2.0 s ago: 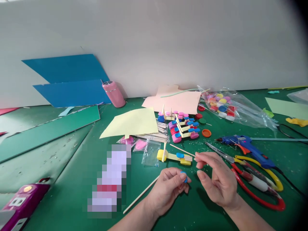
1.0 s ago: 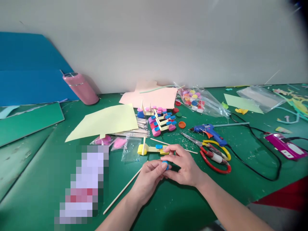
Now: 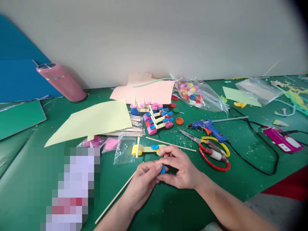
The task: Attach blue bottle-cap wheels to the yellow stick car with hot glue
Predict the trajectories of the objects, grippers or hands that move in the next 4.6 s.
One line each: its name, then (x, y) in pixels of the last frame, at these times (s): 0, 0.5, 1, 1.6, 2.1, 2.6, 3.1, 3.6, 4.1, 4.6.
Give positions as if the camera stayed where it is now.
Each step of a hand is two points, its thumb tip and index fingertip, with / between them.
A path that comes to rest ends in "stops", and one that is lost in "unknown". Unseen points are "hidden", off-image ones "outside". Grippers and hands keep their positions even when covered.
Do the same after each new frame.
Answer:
left hand: (163, 166)/(166, 171) (161, 164)/(165, 169) (164, 167)/(166, 171) (162, 167)/(163, 168) (162, 166)/(164, 172) (163, 164)/(166, 174) (166, 168)/(168, 176) (167, 168)/(168, 177) (167, 169)/(169, 172) (164, 166)/(166, 178)
right hand: (160, 179)/(156, 166) (161, 177)/(157, 164) (160, 177)/(156, 166) (159, 180)/(156, 158) (166, 175)/(162, 165) (163, 174)/(160, 165) (162, 174)/(158, 167) stops

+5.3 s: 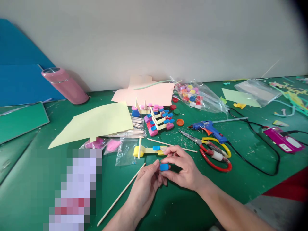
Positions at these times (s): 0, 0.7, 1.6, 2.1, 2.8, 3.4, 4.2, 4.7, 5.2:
small blue plastic cap piece: (165, 167) (165, 167) (164, 166) (164, 166) (165, 167) (165, 167) (178, 147) (165, 149) (165, 148)
left hand: (161, 161)/(165, 173) (161, 162)/(168, 172) (161, 160)/(172, 169) (159, 160)/(169, 167) (164, 164)/(165, 172) (165, 165)/(167, 170) (163, 165)/(170, 166) (165, 170)/(168, 163) (165, 169)/(167, 162)
right hand: (163, 173)/(161, 164) (163, 173)/(160, 163) (162, 173)/(161, 164) (162, 171)/(161, 164) (163, 172)/(160, 164) (164, 170)/(160, 164) (176, 152)/(175, 145) (165, 153)/(162, 146) (164, 153)/(162, 145)

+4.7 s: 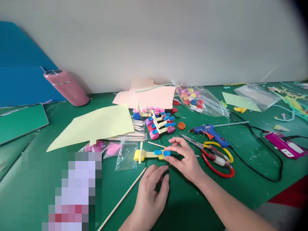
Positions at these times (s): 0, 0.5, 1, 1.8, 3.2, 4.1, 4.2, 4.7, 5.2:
small blue plastic cap piece: (167, 153) (166, 153) (167, 152) (168, 175) (161, 174) (163, 179) (163, 181) stops
blue hot glue gun: (210, 132) (210, 132) (210, 132) (210, 132) (204, 145) (206, 154) (206, 155) (206, 162) (204, 162)
yellow stick car: (151, 155) (151, 155) (151, 155) (151, 155) (151, 154) (151, 159) stops
left hand: (167, 176)/(170, 168) (167, 174)/(169, 167) (167, 175)/(169, 168) (171, 175)/(172, 180) (162, 177)/(165, 174) (163, 181)/(166, 180) (163, 182)/(166, 181) stops
right hand: (166, 157)/(164, 150) (166, 157)/(164, 149) (167, 156)/(164, 149) (211, 143)/(209, 138) (209, 154)/(203, 154) (210, 168)/(207, 166) (211, 169)/(209, 170) (211, 174)/(203, 163) (210, 176)/(203, 164)

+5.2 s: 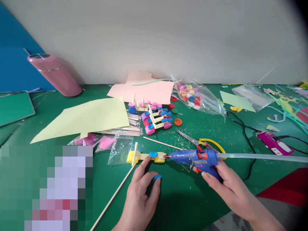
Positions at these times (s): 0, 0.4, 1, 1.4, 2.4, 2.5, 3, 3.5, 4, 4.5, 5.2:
blue hot glue gun: (199, 158) (196, 159) (196, 159) (193, 158) (193, 155) (194, 156) (200, 158) (196, 159) (197, 159) (200, 160) (194, 157)
right hand: (204, 172)/(197, 160) (200, 174)/(195, 164) (200, 173)/(195, 163) (198, 173)/(193, 166) (197, 169)/(193, 163) (199, 169)/(195, 164) (205, 172)/(201, 167) (201, 172)/(195, 166) (203, 172)/(196, 165) (205, 173)/(200, 166) (200, 170)/(195, 165)

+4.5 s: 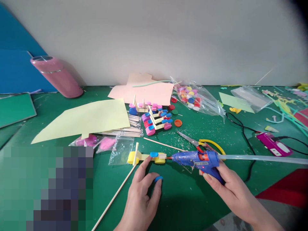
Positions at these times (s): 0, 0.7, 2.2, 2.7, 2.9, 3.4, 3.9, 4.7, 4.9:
small blue plastic cap piece: (158, 178) (159, 179) (159, 179) (159, 179) (159, 178) (158, 178) (166, 193) (173, 174) (173, 176)
blue hot glue gun: (200, 160) (195, 158) (194, 156) (200, 156) (198, 157) (205, 153) (208, 132) (205, 129) (205, 129)
left hand: (158, 181)/(162, 179) (159, 180)/(162, 178) (158, 181)/(162, 179) (159, 181)/(162, 179) (160, 180)/(162, 179) (159, 180)/(162, 179) (168, 194)/(170, 193) (172, 170)/(175, 180) (172, 171)/(175, 184)
right hand: (206, 173)/(200, 167) (201, 170)/(196, 166) (201, 170)/(196, 165) (205, 171)/(201, 165) (204, 173)/(200, 169) (209, 168)/(205, 161) (213, 142)/(211, 137) (181, 176)/(175, 161) (171, 183)/(168, 170)

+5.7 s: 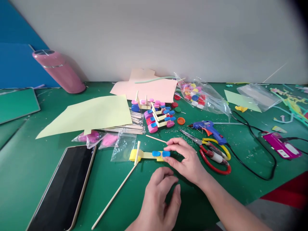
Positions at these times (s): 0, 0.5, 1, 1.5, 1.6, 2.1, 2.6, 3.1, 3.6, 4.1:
left hand: (179, 188)/(184, 184) (172, 184)/(179, 181) (170, 183)/(177, 179) (170, 182)/(176, 177) (168, 182)/(175, 179) (158, 183)/(164, 177) (159, 181)/(164, 174) stops
right hand: (166, 157)/(164, 151) (167, 157)/(164, 151) (166, 158)/(163, 151) (166, 164)/(164, 149) (167, 164)/(163, 149) (174, 155)/(174, 154) (168, 158)/(164, 151) (168, 158)/(165, 152) stops

